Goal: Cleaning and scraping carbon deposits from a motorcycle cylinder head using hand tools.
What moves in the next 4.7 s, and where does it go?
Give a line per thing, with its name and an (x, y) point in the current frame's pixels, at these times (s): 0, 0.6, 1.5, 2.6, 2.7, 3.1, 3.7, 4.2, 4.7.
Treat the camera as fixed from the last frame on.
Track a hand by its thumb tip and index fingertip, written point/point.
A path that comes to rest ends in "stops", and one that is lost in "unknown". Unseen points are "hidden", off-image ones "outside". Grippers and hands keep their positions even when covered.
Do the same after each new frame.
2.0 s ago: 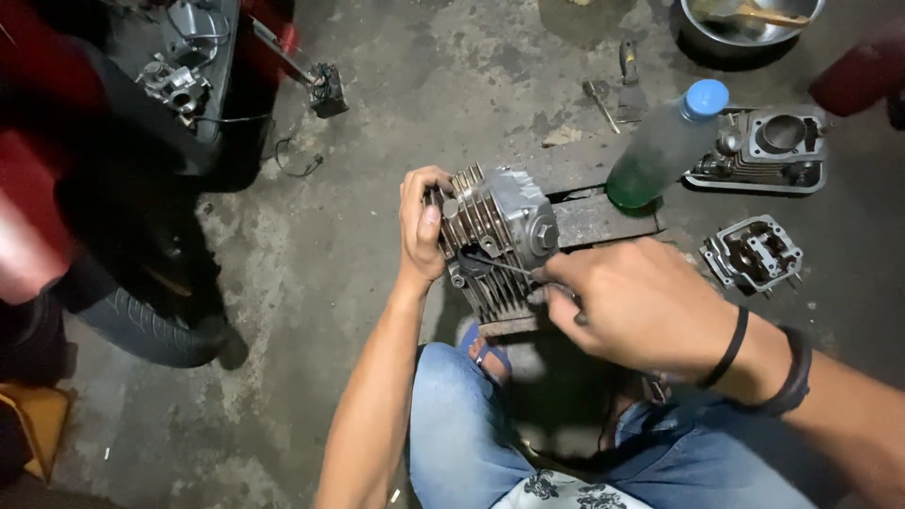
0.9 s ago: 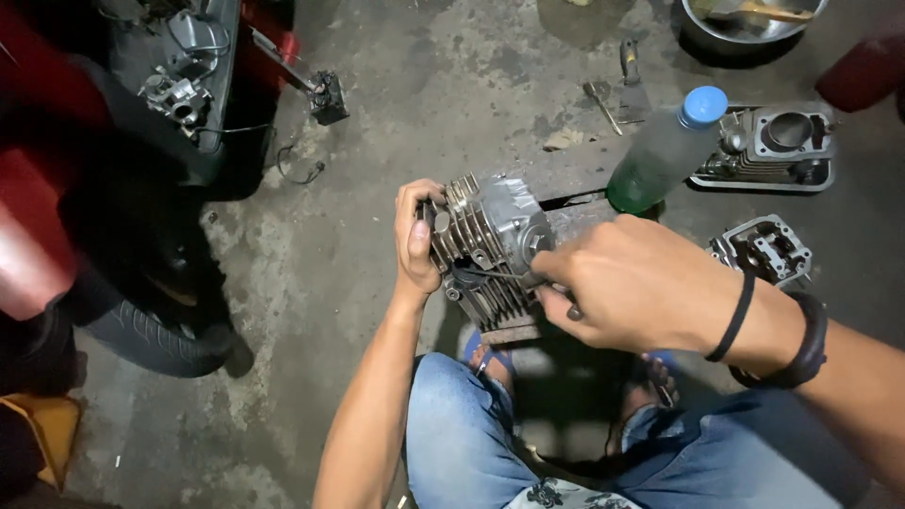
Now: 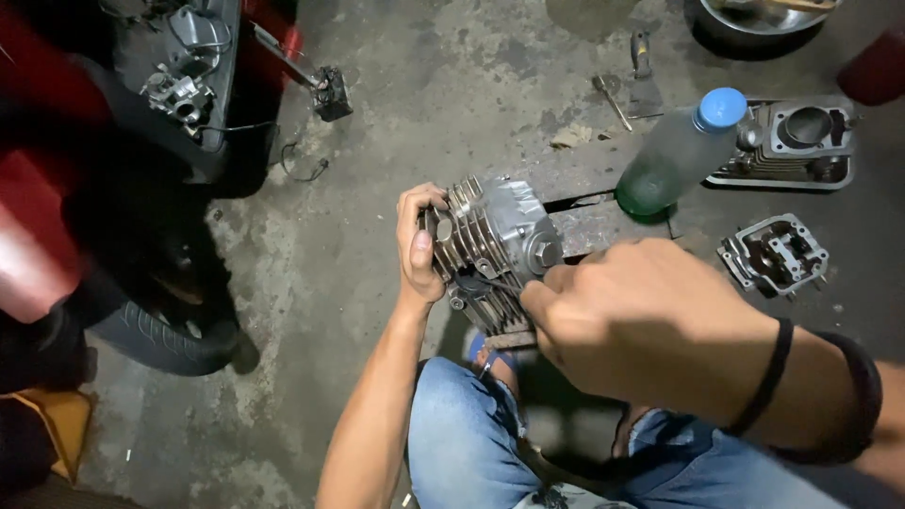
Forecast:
metal T-handle scraping tool: (519, 294) (547, 294) (543, 289) (557, 287) (543, 298) (558, 288) (550, 294) stops
right hand: (555, 321)/(570, 313) (579, 309)/(593, 313) (568, 306)/(591, 304) (588, 305)/(610, 310) (573, 322)/(593, 326) (589, 308)/(581, 303) (579, 317)/(605, 326) (565, 320)/(596, 332) (577, 318)/(599, 321)

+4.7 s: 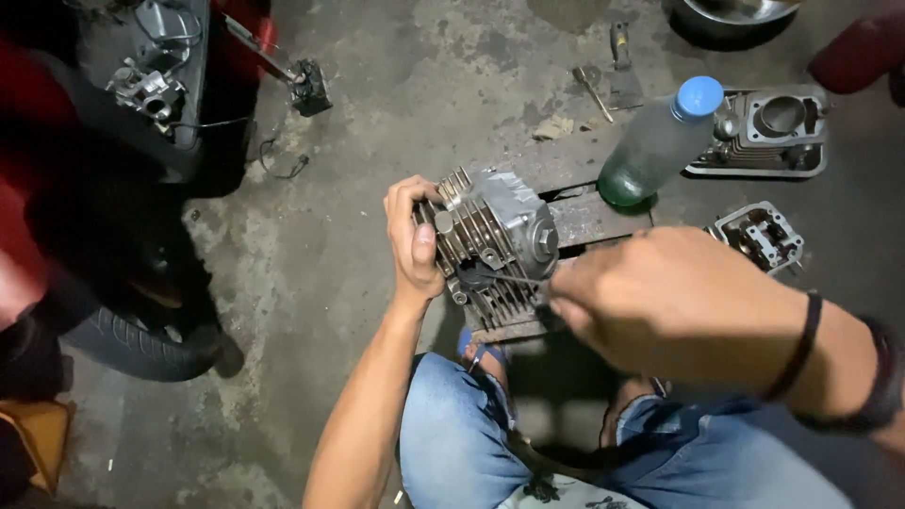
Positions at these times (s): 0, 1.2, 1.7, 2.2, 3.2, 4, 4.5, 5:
metal T-handle scraping tool: (543, 290) (534, 291) (533, 286) (538, 281) (550, 273) (557, 290) (518, 277) (521, 272)
right hand: (570, 309)/(592, 311) (553, 317)/(589, 318) (552, 309)/(585, 307) (552, 301)/(585, 306) (561, 275)/(594, 289) (585, 315)/(615, 320) (541, 303)/(571, 308) (547, 296)/(575, 286)

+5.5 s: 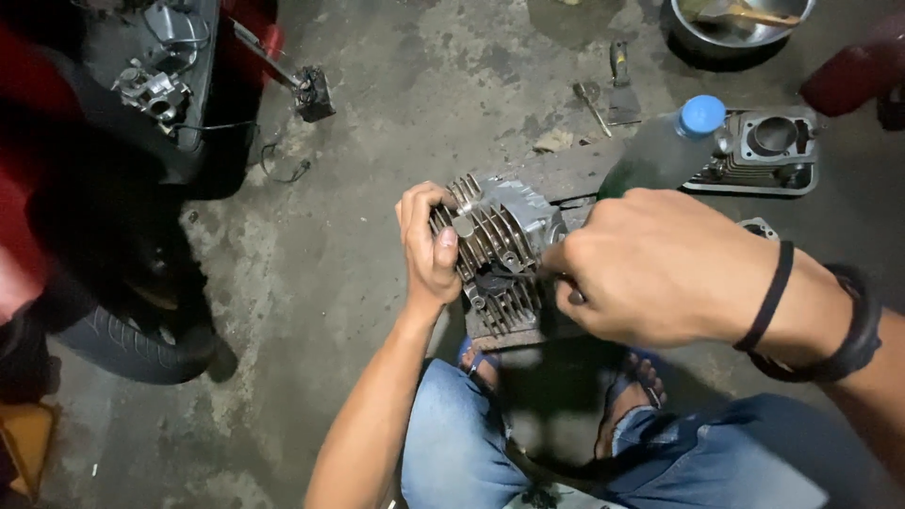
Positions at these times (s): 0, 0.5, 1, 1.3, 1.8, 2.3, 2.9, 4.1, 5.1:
metal T-handle scraping tool: (552, 277) (567, 296) (565, 303) (568, 312) (565, 320) (570, 314) (572, 319) (572, 312) (591, 286)
right hand: (577, 289)/(595, 285) (598, 314)/(612, 312) (589, 317)/(580, 309) (598, 336)/(568, 316) (591, 343)/(562, 318) (598, 335)/(565, 314) (600, 340)/(575, 325) (608, 331)/(575, 313) (600, 305)/(580, 279)

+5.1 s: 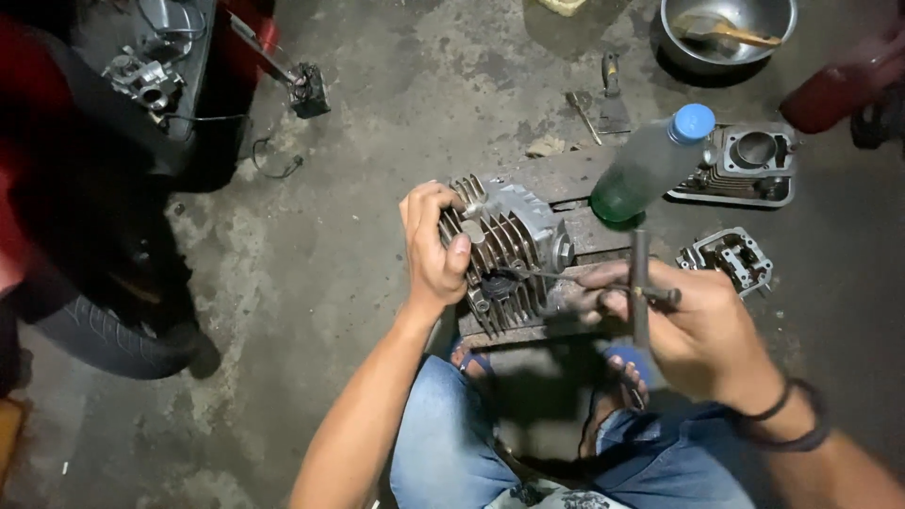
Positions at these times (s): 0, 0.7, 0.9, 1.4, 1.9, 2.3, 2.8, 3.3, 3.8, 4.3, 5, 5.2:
metal T-handle scraping tool: (601, 287) (595, 298) (603, 297) (583, 291) (576, 315) (581, 302) (579, 302) (590, 283) (595, 290) (589, 287) (573, 298) (587, 272)
left hand: (465, 238)/(464, 206) (461, 237)/(460, 211) (464, 242)/(460, 213) (450, 239)/(453, 214) (441, 237)/(449, 211) (434, 242)/(445, 216) (435, 241)/(443, 216) (437, 240)/(443, 215) (438, 243)/(446, 215) (440, 242)/(445, 213) (443, 246)/(448, 217) (446, 249)/(449, 219)
right hand: (611, 305)/(591, 280) (588, 288)/(568, 300) (597, 282)/(579, 306) (570, 278)/(552, 297) (548, 312)/(546, 315) (578, 295)/(559, 307) (577, 277)/(571, 313) (586, 279)/(564, 279) (591, 270)/(564, 293) (589, 276)/(568, 274) (552, 281)/(542, 293) (592, 249)/(562, 287)

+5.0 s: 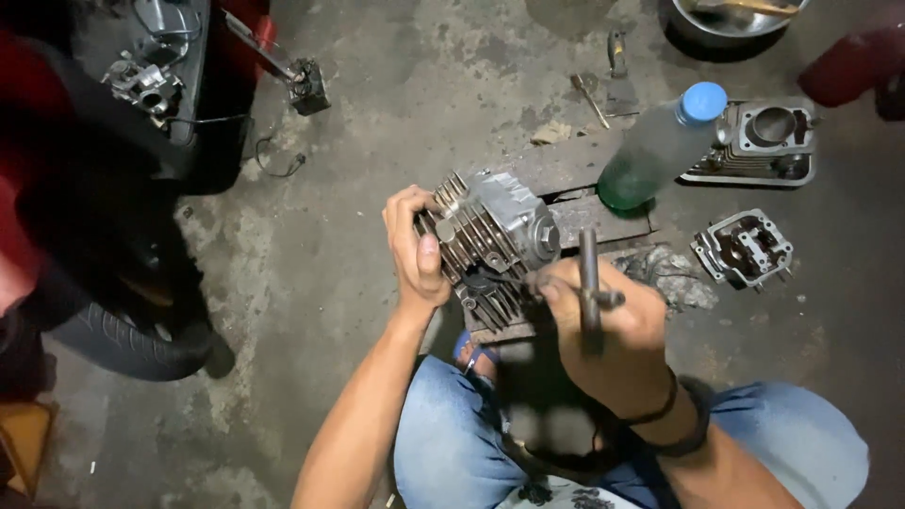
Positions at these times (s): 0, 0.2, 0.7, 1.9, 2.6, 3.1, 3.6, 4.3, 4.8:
finned motorcycle cylinder head: (491, 249) (490, 250) (488, 247) (489, 244) (515, 243) (522, 247) (487, 248) (488, 184) (497, 159)
metal T-handle scraping tool: (563, 291) (578, 265) (570, 296) (594, 304) (588, 315) (657, 276) (564, 244) (553, 110) (577, 71)
left hand: (432, 241)/(440, 211) (436, 243)/(441, 213) (431, 238)/(438, 209) (430, 238)/(438, 207) (494, 231)/(474, 195) (500, 215)/(479, 191) (416, 231)/(433, 207) (424, 194)/(429, 195) (441, 160)/(431, 181)
right hand: (541, 275)/(532, 286) (582, 241)/(553, 280) (553, 294)/(549, 307) (586, 291)/(570, 297) (542, 309)/(548, 315) (641, 267)/(637, 261) (529, 263)/(549, 220) (526, 118)/(558, 149) (566, 75)/(576, 101)

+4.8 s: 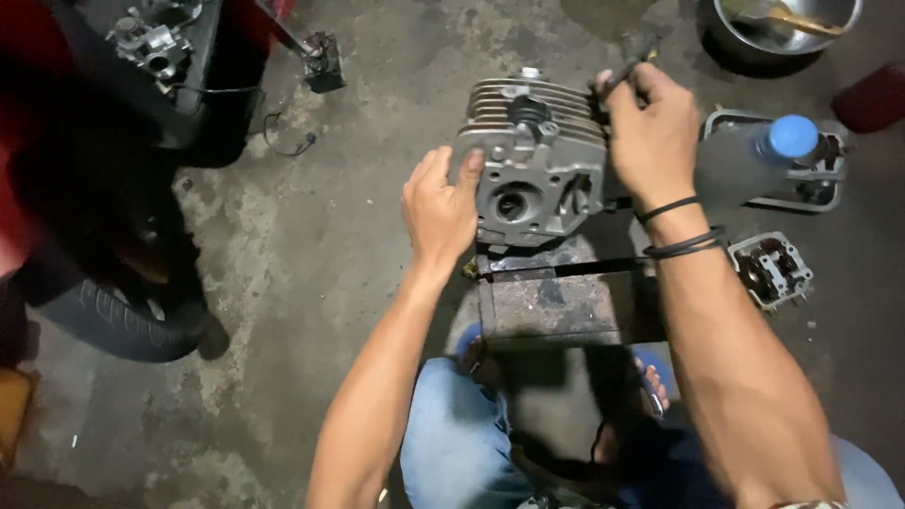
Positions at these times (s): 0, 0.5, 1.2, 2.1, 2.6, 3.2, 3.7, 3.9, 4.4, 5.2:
finned motorcycle cylinder head: (532, 163) (514, 146) (507, 139) (486, 161) (497, 181) (505, 203) (547, 256) (560, 263) (553, 269) (546, 267)
metal T-handle scraping tool: (624, 76) (584, 71) (583, 64) (556, 123) (566, 189) (579, 230) (615, 306) (626, 309) (614, 304) (649, 304)
left hand: (478, 159)/(458, 179) (474, 103)/(451, 155) (470, 100)/(446, 154) (433, 153)/(438, 186) (450, 213)/(452, 215) (421, 188)/(414, 163) (521, 242)/(496, 214) (561, 265)/(531, 233) (528, 276)/(511, 267) (527, 275)/(514, 267)
right hand: (612, 80)/(617, 108) (581, 88)/(584, 83) (579, 85)/(583, 72) (545, 118)/(547, 112) (565, 168)/(552, 156) (577, 207)/(563, 200) (618, 298)/(608, 282) (624, 311)/(621, 290) (614, 307)/(619, 301) (654, 303)/(650, 296)

